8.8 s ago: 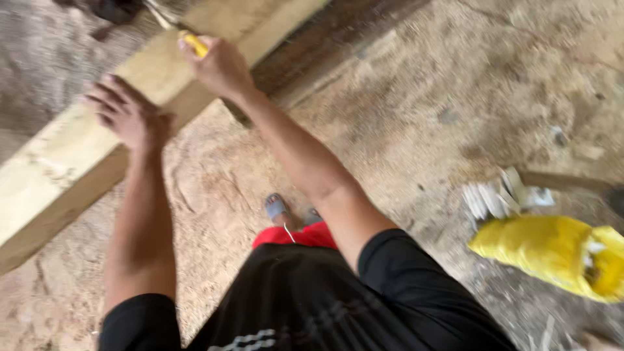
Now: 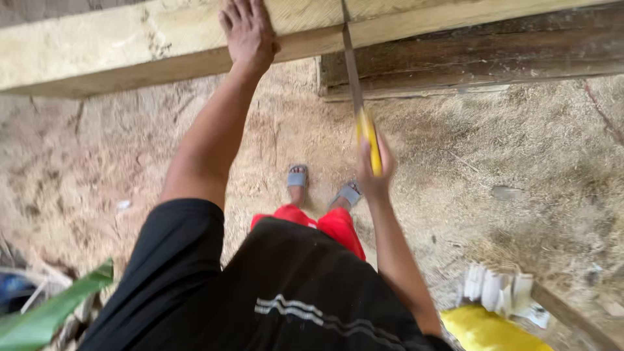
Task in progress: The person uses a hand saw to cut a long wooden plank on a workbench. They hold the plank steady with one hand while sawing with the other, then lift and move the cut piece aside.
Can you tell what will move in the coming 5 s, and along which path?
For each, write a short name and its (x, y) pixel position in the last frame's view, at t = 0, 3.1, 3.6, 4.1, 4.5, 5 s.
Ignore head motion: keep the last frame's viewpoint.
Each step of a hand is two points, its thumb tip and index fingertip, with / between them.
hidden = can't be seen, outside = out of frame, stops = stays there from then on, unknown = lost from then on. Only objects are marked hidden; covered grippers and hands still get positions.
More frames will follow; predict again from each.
hand saw with yellow and black handle: (357, 93) (363, 105) (356, 61) (362, 131) (359, 144) (350, 90)
right hand: (364, 131)/(372, 110) (354, 94)/(355, 82) (345, 61)/(348, 46) (360, 138)/(365, 118) (360, 185)/(371, 166) (344, 111)/(356, 91)

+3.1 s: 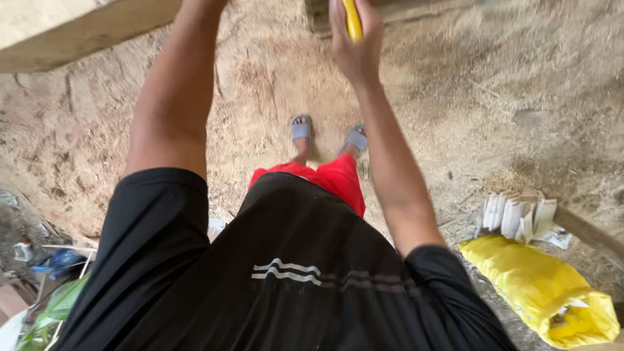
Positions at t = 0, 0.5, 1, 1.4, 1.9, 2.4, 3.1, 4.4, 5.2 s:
hand saw with yellow and black handle: (351, 16) outside (354, 51) (354, 70) (336, 1) outside (330, 41) (516, 81) (383, 261)
right hand: (339, 2)/outside outside (352, 61)/(356, 33) (360, 119)/(370, 96) (331, 30)/(343, 1) outside (332, 86)/(339, 68) (566, 180)/(519, 180) (406, 270)/(400, 266)

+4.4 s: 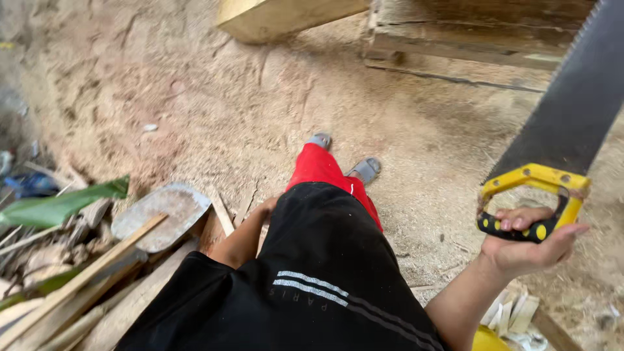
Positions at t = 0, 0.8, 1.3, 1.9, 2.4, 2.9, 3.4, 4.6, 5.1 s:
hand saw with yellow and black handle: (561, 122) (358, 289) outside outside outside outside outside hidden hidden
left hand: (295, 183)/(297, 202) (345, 120)/(330, 120) (435, 190)/(414, 181) (488, 193)/(464, 184) (531, 182)/(510, 174) (518, 213)/(493, 202) (530, 220)/(503, 206) (442, 198)/(423, 211) (371, 88)/(362, 111)
right hand: (588, 231)/(536, 224) (378, 307)/(374, 302) outside outside outside outside outside (558, 233)/(546, 229) (492, 102)/(486, 109)

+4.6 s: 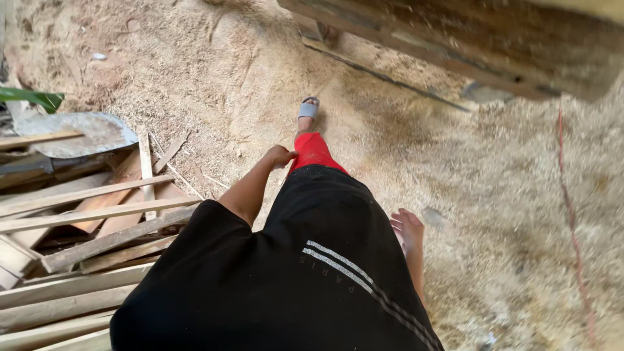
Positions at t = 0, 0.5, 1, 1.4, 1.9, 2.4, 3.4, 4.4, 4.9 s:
short pale wooden plank piece: outside outside outside outside outside outside (171, 7) (315, 241) (315, 241)
left hand: (305, 151)/(290, 162) (252, 28)/(247, 51) outside outside outside outside outside (154, 143)/(173, 142) (317, 92)/(313, 83)
right hand: (403, 209)/(399, 207) (351, 64)/(351, 73) outside outside outside outside outside (201, 248)/(199, 243) (260, 175)/(257, 173)

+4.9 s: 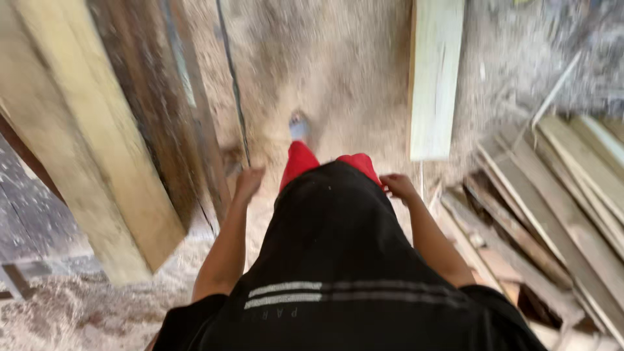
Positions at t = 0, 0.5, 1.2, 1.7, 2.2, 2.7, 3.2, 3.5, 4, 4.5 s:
long pale wooden plank: (78, 137) (78, 137) (78, 137) (78, 137) (78, 137) (123, 33) (100, 2) outside outside outside
left hand: (269, 159)/(264, 166) (245, 59)/(243, 69) unknown
right hand: (378, 170)/(377, 173) (368, 62)/(369, 70) outside outside outside outside outside outside outside outside

